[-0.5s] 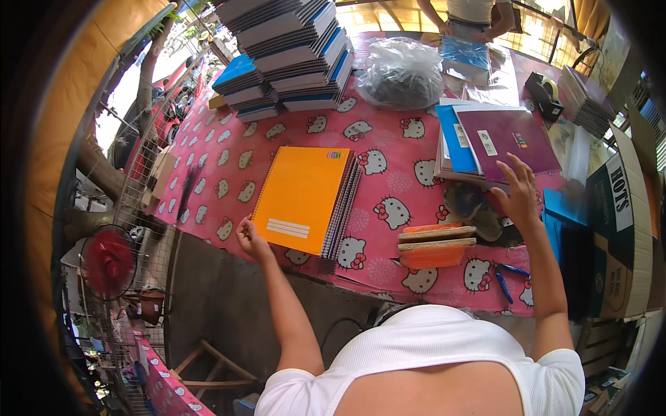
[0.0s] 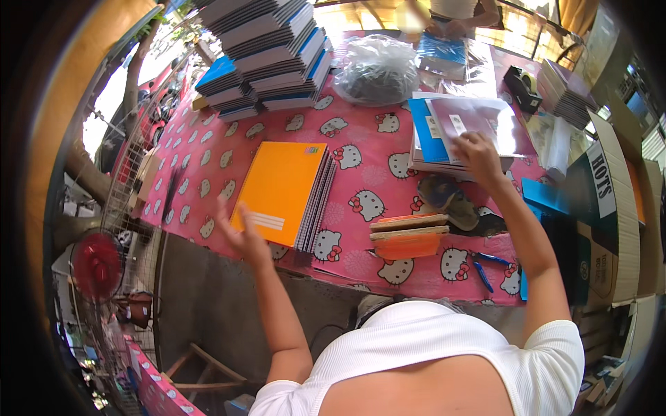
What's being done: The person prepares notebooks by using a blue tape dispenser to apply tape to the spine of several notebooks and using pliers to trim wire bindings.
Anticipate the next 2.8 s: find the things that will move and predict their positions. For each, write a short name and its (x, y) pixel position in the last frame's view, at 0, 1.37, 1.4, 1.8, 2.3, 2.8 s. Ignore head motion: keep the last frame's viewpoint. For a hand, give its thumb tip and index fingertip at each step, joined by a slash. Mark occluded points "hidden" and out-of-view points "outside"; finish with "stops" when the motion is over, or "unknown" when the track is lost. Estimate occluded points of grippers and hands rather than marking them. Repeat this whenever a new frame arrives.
purple spiral notebook: (482, 127) (421, 209) (419, 209) (422, 206) (413, 219) (397, 226)
left hand: (242, 204)/(225, 198) (368, 224)/(356, 211) (368, 224)/(355, 209) (371, 220)/(353, 199) (382, 229)/(345, 201) (459, 248)/(477, 216)
right hand: (457, 150)/(457, 136) (456, 214)/(459, 203) (456, 216)/(458, 205) (451, 220)/(455, 208) (454, 233)/(464, 210) (454, 255)/(458, 235)

